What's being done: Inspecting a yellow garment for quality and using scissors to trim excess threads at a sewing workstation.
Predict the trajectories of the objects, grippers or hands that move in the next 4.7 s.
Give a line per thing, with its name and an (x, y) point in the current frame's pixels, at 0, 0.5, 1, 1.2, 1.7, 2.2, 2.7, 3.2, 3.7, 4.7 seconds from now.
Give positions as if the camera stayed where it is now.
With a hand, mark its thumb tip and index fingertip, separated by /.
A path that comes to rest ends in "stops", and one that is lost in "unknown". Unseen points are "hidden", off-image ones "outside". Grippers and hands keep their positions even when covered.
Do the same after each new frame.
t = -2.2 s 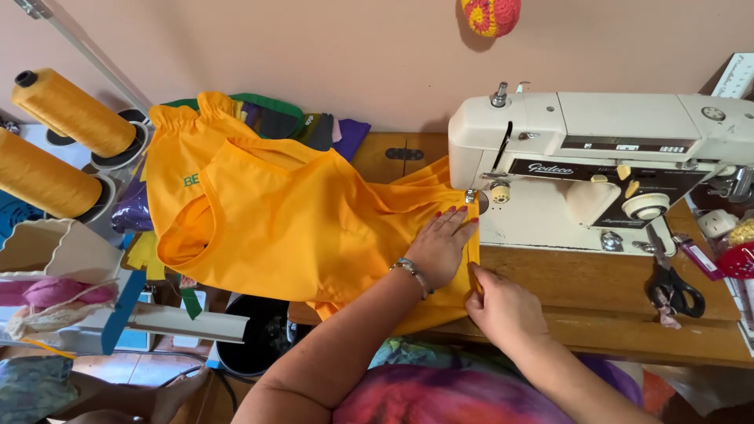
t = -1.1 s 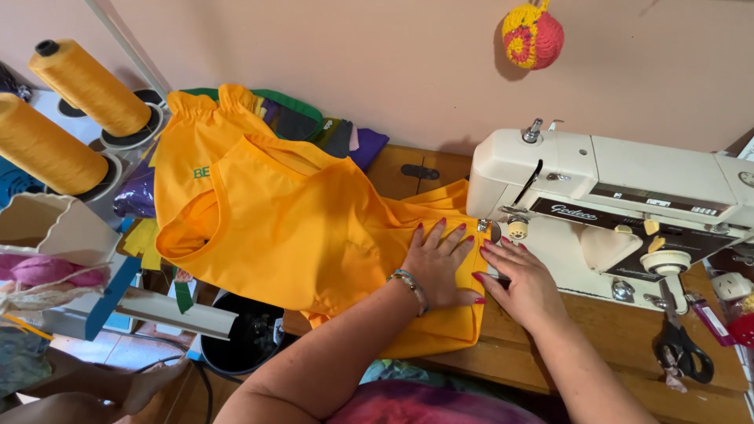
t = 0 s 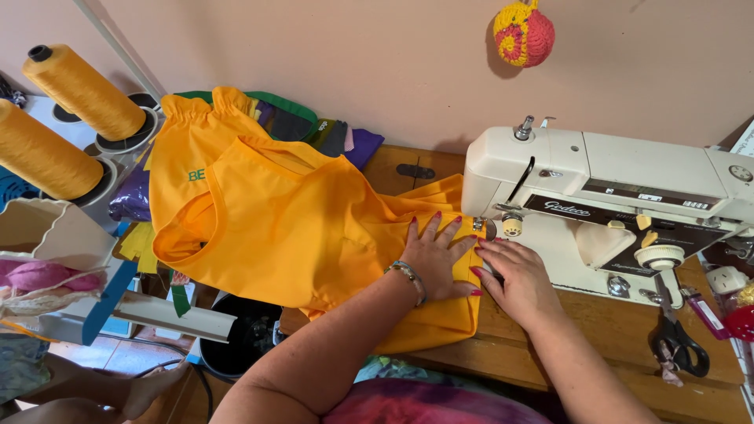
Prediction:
yellow sleeveless garment: (324, 239) (323, 235) (324, 233) (325, 232) (327, 228) (335, 220) (337, 210) (346, 217) (344, 222) (345, 254)
left hand: (480, 291)/(475, 237) (479, 284)/(469, 229) (478, 274)/(469, 222) (477, 272)/(469, 220) (479, 265)/(470, 215) (483, 254)/(471, 207) (484, 244)/(472, 198) (470, 282)/(467, 262) (399, 315)/(403, 309) (370, 380)/(403, 360)
right hand: (477, 272)/(477, 251) (476, 271)/(474, 249) (480, 269)/(475, 254) (483, 268)/(473, 254) (491, 271)/(475, 258) (489, 264)/(479, 248) (491, 262)/(482, 242) (480, 275)/(475, 275) (441, 272)/(432, 257) (471, 328)/(469, 309)

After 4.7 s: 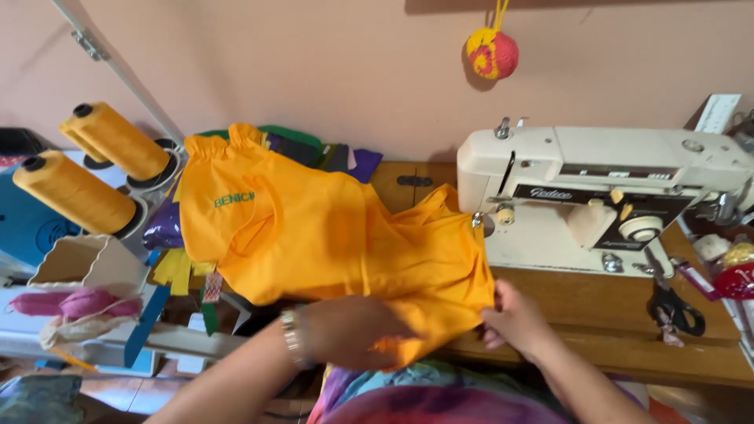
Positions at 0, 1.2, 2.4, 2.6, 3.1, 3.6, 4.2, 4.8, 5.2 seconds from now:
yellow sleeveless garment: (359, 253) (372, 264) (364, 262) stops
left hand: (394, 357)/(422, 338) (442, 308)/(437, 304) (469, 270)/(474, 245) (475, 274)/(480, 248) (489, 290)/(483, 252) (487, 290)/(482, 251) (486, 300)/(473, 250) (486, 306)/(466, 244) (486, 305)/(467, 245)
right hand: (482, 309)/(478, 294) (476, 307)/(483, 281) (478, 342)/(478, 301) (476, 345)/(475, 302) (475, 344)/(472, 305) (473, 344)/(471, 304) (476, 277)/(469, 246) (474, 291)/(472, 245) (472, 292)/(474, 248)

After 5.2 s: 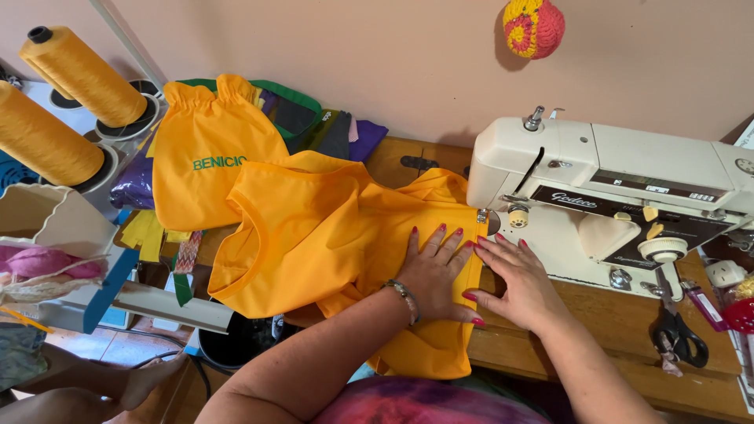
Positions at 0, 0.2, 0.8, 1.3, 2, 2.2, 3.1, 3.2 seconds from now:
yellow sleeveless garment: (351, 250) (352, 250) (355, 248) (361, 242) (381, 224) (381, 222) (388, 206) (390, 205)
left hand: (483, 316)/(470, 247) (484, 318)/(472, 248) (486, 311)/(472, 243) (490, 300)/(475, 232) (491, 281)/(477, 217) (491, 275)/(477, 214) (498, 254)/(481, 198) (498, 250)/(482, 196)
right hand: (467, 296)/(475, 249) (466, 292)/(478, 245) (469, 287)/(479, 239) (473, 274)/(478, 235) (480, 266)/(478, 244) (487, 260)/(476, 241) (499, 257)/(482, 239) (498, 255)/(484, 239)

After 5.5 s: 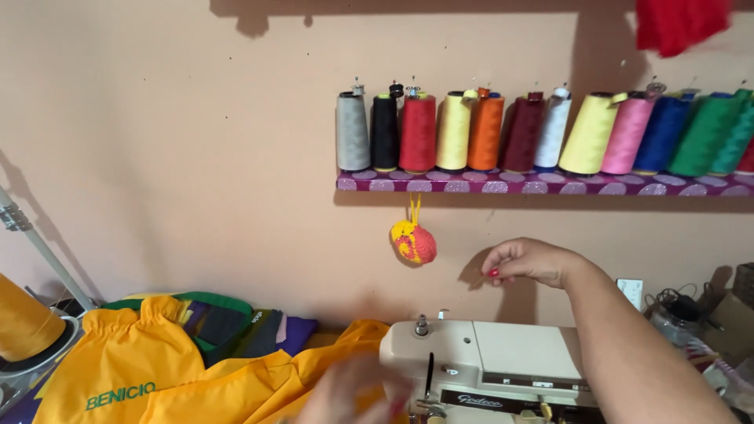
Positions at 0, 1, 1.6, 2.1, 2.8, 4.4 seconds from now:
yellow sleeveless garment: (283, 389) (283, 389) (283, 389) (283, 389) outside outside
thin yellow thread strand: (483, 279) (542, 204) (533, 198) (524, 199) (514, 216) (514, 216)
left hand: (417, 377)/(418, 361) (524, 211)/(525, 217) (526, 212)/(532, 217) (508, 210)/(514, 219) outside outside
right hand: (493, 277)/(486, 271) (555, 204)/(554, 200) (535, 177)/(540, 174) (548, 194)/(550, 197) outside/(503, 420) outside

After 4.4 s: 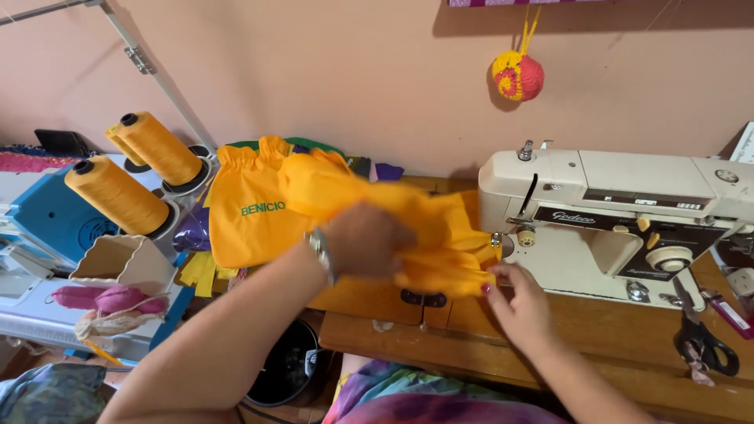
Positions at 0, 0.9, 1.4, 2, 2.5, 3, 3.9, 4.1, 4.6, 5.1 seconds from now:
yellow sleeveless garment: (395, 224) (424, 310) (413, 261) (406, 261) (397, 268) (396, 264) (390, 262) stops
left hand: (396, 259)/(411, 240) (421, 300)/(412, 257) (403, 195)/(407, 167) (420, 317)/(424, 273) (488, 311)/(489, 277) (466, 331)/(476, 274) (503, 320)/(494, 275) (507, 327)/(493, 270) (503, 325)/(483, 267) (500, 331)/(482, 265)
right hand: (481, 287)/(488, 281) (540, 306)/(524, 294) (487, 350)/(489, 337) (489, 354)/(494, 350) (490, 363)/(506, 349) (496, 373)/(503, 337) (500, 381)/(497, 344) (501, 381)/(496, 347) (495, 303)/(492, 266) (488, 317)/(489, 264)

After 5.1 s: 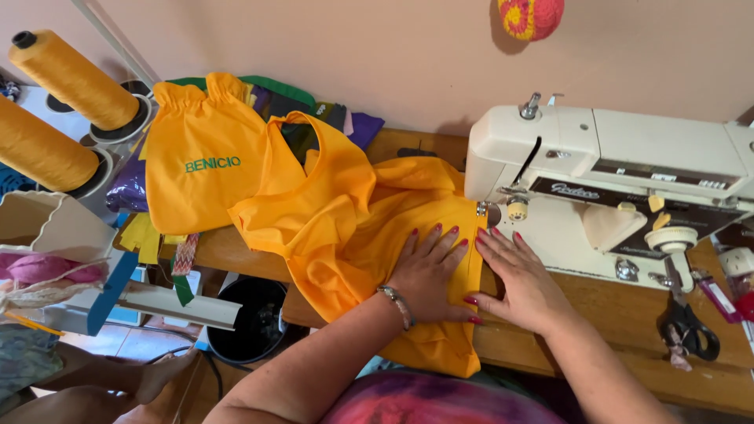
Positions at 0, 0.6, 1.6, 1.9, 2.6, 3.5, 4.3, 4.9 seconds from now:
yellow sleeveless garment: (359, 236) (360, 237) (360, 233) (360, 230) (361, 221) (363, 208) (369, 195) (374, 193)
left hand: (481, 319)/(466, 243) (479, 319)/(464, 244) (480, 307)/(465, 233) (481, 302)/(466, 230) (482, 286)/(469, 215) (486, 263)/(471, 196) (490, 244)/(473, 184) (480, 242)/(471, 183)
right hand: (468, 299)/(474, 241) (466, 300)/(471, 250) (469, 285)/(474, 239) (470, 280)/(474, 235) (476, 268)/(477, 235) (482, 255)/(479, 236) (494, 252)/(481, 235) (500, 262)/(478, 240)

